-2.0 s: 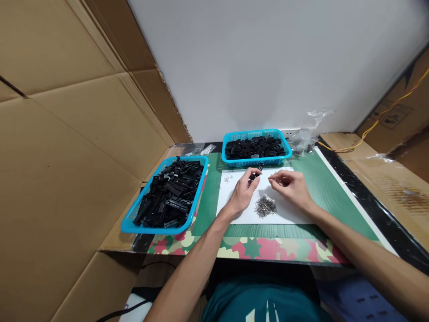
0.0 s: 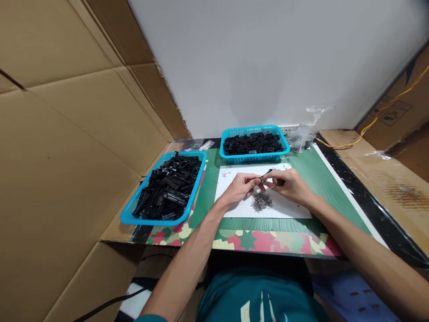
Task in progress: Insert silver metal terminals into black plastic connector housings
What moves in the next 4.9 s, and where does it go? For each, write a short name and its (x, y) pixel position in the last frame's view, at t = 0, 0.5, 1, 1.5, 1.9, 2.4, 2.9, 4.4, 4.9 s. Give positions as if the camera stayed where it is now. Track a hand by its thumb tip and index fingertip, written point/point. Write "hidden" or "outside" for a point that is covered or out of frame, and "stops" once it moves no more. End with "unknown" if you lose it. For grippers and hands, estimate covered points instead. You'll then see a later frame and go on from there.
black plastic connector housing: (264, 176) (266, 180) (264, 182) (266, 186) (265, 186) (261, 186) (229, 147) hidden hidden
left hand: (264, 179)/(269, 183) (266, 184)/(262, 176) (262, 185)/(262, 181) (265, 190)/(265, 187) (266, 190)/(267, 187) (264, 189)/(265, 187) (235, 145)/(234, 142) unknown
right hand: (265, 183)/(261, 184) (269, 182)/(265, 184) (270, 174)/(262, 176) (265, 173)/(269, 176) (263, 176)/(269, 178) (264, 176)/(268, 179) (284, 155)/(284, 160) (283, 157)/(284, 164) (278, 158)/(281, 166)

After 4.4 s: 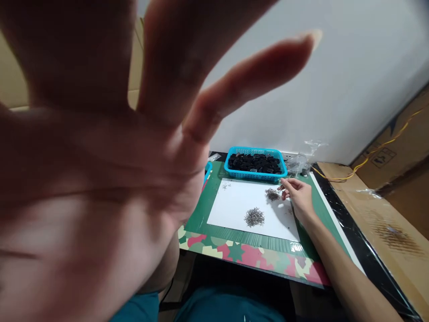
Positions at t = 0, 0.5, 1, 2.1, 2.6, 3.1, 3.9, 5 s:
small silver metal terminal: hidden hidden hidden hidden (265, 189) (259, 197) (258, 206) (266, 194)
right hand: (281, 176)/(282, 183) (276, 177)/(278, 185) (282, 177)/(282, 181) (285, 178)/(284, 183) (268, 190)/(267, 193) (260, 196)/(261, 201) (258, 207)/(259, 210) (265, 192)/(267, 197)

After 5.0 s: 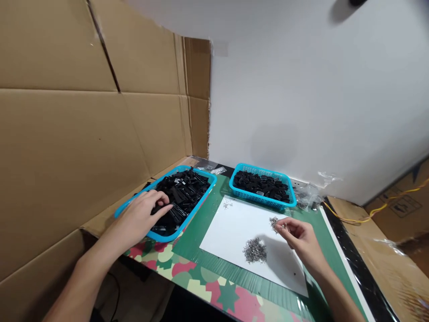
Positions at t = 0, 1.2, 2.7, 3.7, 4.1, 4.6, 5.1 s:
black plastic connector housing: (158, 207) (254, 213) (263, 222) (265, 226) (266, 225) (265, 216) (269, 215)
small silver metal terminal: (275, 225) (272, 218) (274, 222) (272, 228) (272, 226) (272, 219) (266, 224)
left hand: (174, 204)/(167, 206) (260, 219)/(263, 205) (267, 231)/(264, 231) (267, 230)/(253, 240) (266, 227)/(247, 232) (263, 221)/(268, 225) (268, 226)/(266, 219)
right hand: (275, 224)/(276, 230) (272, 219)/(272, 226) (273, 221)/(275, 229) (272, 227)/(274, 235) (271, 224)/(274, 233) (272, 221)/(273, 229) (269, 224)/(267, 228)

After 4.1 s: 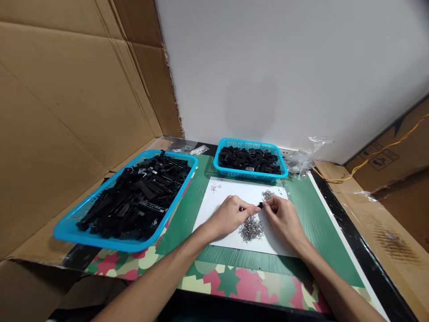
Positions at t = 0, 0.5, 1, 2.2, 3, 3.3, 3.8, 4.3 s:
black plastic connector housing: (259, 206) (257, 196) (261, 195) (264, 198) (264, 196) (264, 198) (261, 202) (260, 205)
left hand: (260, 208)/(240, 217) (256, 203)/(260, 205) (262, 207)/(258, 200) (263, 211)/(257, 201) (261, 204)/(254, 201) (259, 200)/(252, 200) (256, 196)/(252, 201) (256, 207)/(255, 203)
right hand: (264, 202)/(267, 210) (265, 201)/(266, 208) (263, 206)/(261, 208) (265, 209)/(262, 210) (266, 210)/(262, 206) (267, 209)/(264, 200) (273, 204)/(266, 202) (266, 207)/(262, 208)

